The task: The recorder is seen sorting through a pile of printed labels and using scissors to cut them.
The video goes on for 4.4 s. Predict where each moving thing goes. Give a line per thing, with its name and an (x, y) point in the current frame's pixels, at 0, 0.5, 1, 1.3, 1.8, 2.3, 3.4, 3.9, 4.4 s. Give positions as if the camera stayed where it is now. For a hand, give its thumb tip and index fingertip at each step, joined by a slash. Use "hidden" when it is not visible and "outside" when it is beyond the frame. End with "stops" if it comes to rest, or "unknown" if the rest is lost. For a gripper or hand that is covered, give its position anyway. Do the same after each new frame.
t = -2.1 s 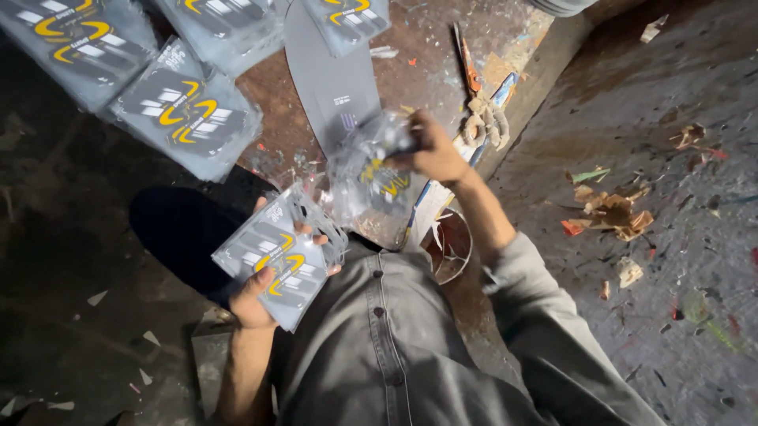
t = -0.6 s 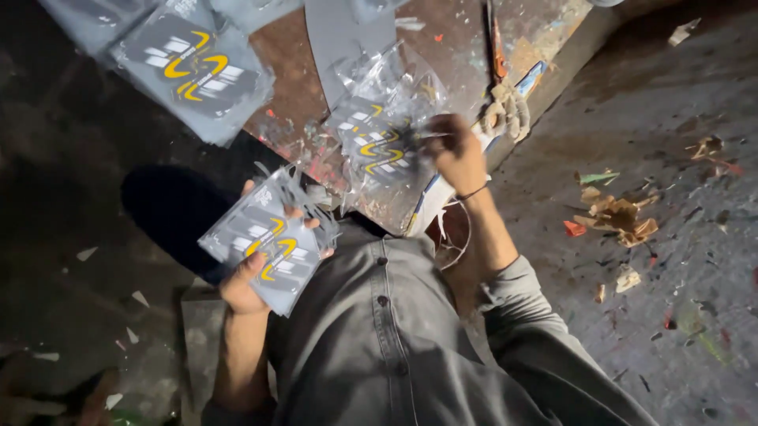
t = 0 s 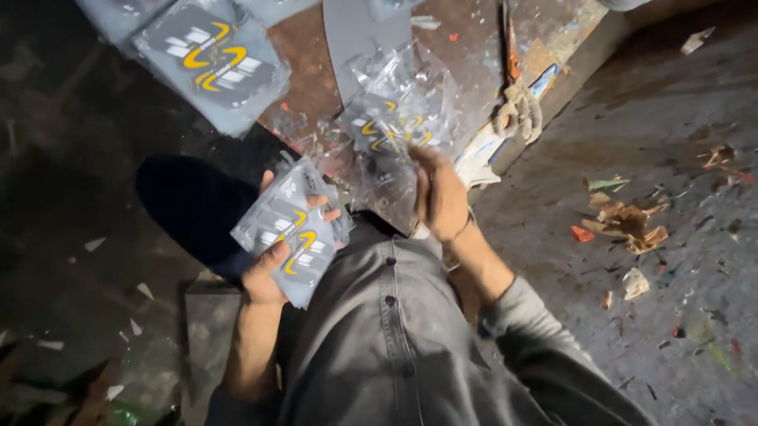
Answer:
stack of printed labels: (291, 234) (280, 229) (303, 216) (299, 233) (309, 216) (292, 229) (306, 229) (268, 231) (305, 223)
clear label with yellow print: hidden (390, 129) (315, 210) hidden hidden hidden hidden hidden hidden
clear label with yellow print: hidden hidden (406, 136) (403, 137) (329, 210) hidden hidden hidden hidden
clear label with yellow print: hidden hidden hidden hidden hidden hidden (405, 138) (389, 131) (327, 215)
left hand: (284, 244)/(272, 164) (280, 252)/(254, 169) (304, 249)/(285, 166) (278, 253)/(273, 174) (291, 246)/(284, 171) (260, 250)/(265, 179) (286, 243)/(303, 164) (250, 256)/(264, 196) (298, 242)/(295, 159)
right hand: (418, 175)/(413, 155) (377, 166)/(391, 126) (330, 287)/(328, 265) (403, 168)/(419, 132) (338, 254)/(339, 238) (441, 125)/(438, 118) (345, 299)/(326, 205) (406, 165)/(408, 133) (344, 268)/(341, 224)

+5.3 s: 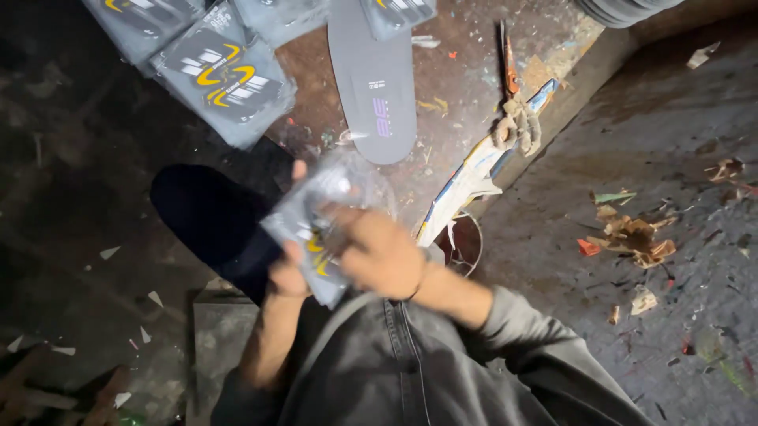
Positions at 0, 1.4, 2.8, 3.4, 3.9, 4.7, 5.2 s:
stack of printed labels: (320, 231) (389, 186) (280, 165) (286, 231) (299, 265) (314, 263) (322, 262)
orange scissors with wrapped handles: (513, 90) (513, 90) (432, 219) (380, 253) (381, 265) (362, 284) (361, 289)
left hand: (288, 243)/(302, 172) (376, 196)/(382, 166) (227, 202)/(240, 149) (223, 259)/(247, 184) (287, 251)/(282, 230) (264, 275)/(265, 238) (267, 275)/(276, 236)
right hand: (345, 256)/(339, 245) (423, 186)/(419, 176) (449, 227)/(420, 245) (391, 303)/(355, 245) (364, 286)/(355, 223) (369, 287)/(369, 247) (371, 292)/(352, 239)

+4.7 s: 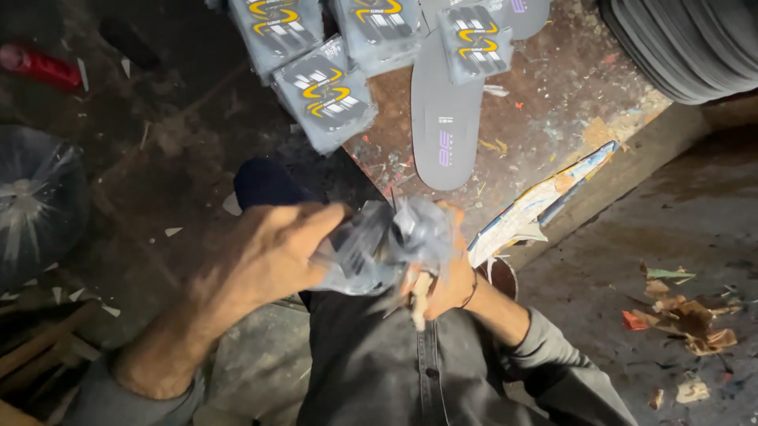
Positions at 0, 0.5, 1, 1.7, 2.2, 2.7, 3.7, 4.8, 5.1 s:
stack of printed labels: (373, 248) (378, 251) (382, 254) (361, 272) (267, 242) (142, 214) (143, 252) (330, 357) (332, 359)
orange scissors with wrapped handles: (413, 272) (415, 274) (412, 278) (386, 287) (429, 239) (251, 254) (177, 281) (366, 350) (377, 352)
left hand: (329, 250)/(339, 217) (329, 253)/(345, 220) (331, 249)/(348, 223) (320, 275)/(330, 246) (242, 227)/(237, 215) (109, 200)/(108, 189) (101, 261)/(104, 210) (295, 365)/(285, 336) (281, 362)/(288, 332)
right hand: (409, 290)/(415, 255) (410, 296)/(403, 243) (418, 280)/(413, 242) (394, 284)/(410, 249) (436, 302)/(432, 250) (304, 323)/(272, 253) (217, 281)/(238, 236) (360, 351)/(355, 297) (369, 350)/(367, 304)

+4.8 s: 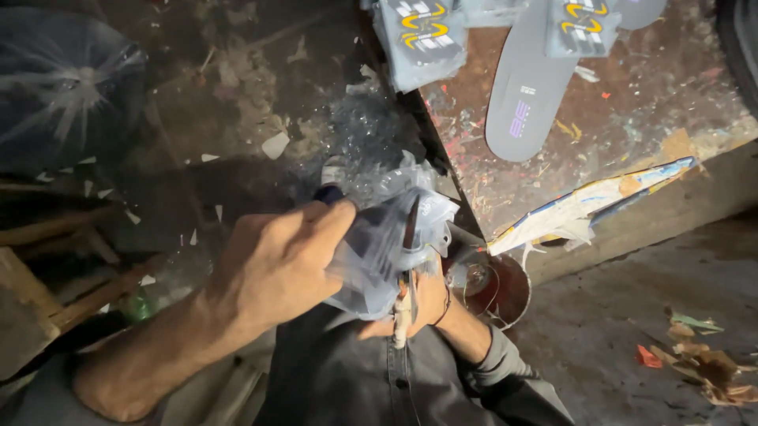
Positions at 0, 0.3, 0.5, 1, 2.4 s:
stack of printed labels: (381, 254) (386, 254) (364, 249) (244, 78) outside
orange scissors with wrapped handles: (404, 275) (407, 288) (393, 279) (442, 269) (303, 145)
left hand: (342, 254)/(345, 216) (332, 243)/(353, 209) (313, 225)/(339, 201) (201, 80)/(189, 14) outside
right hand: (385, 286)/(395, 232) (387, 295)/(402, 247) (366, 306)/(396, 255) (355, 302)/(392, 273) (301, 153)/(305, 159)

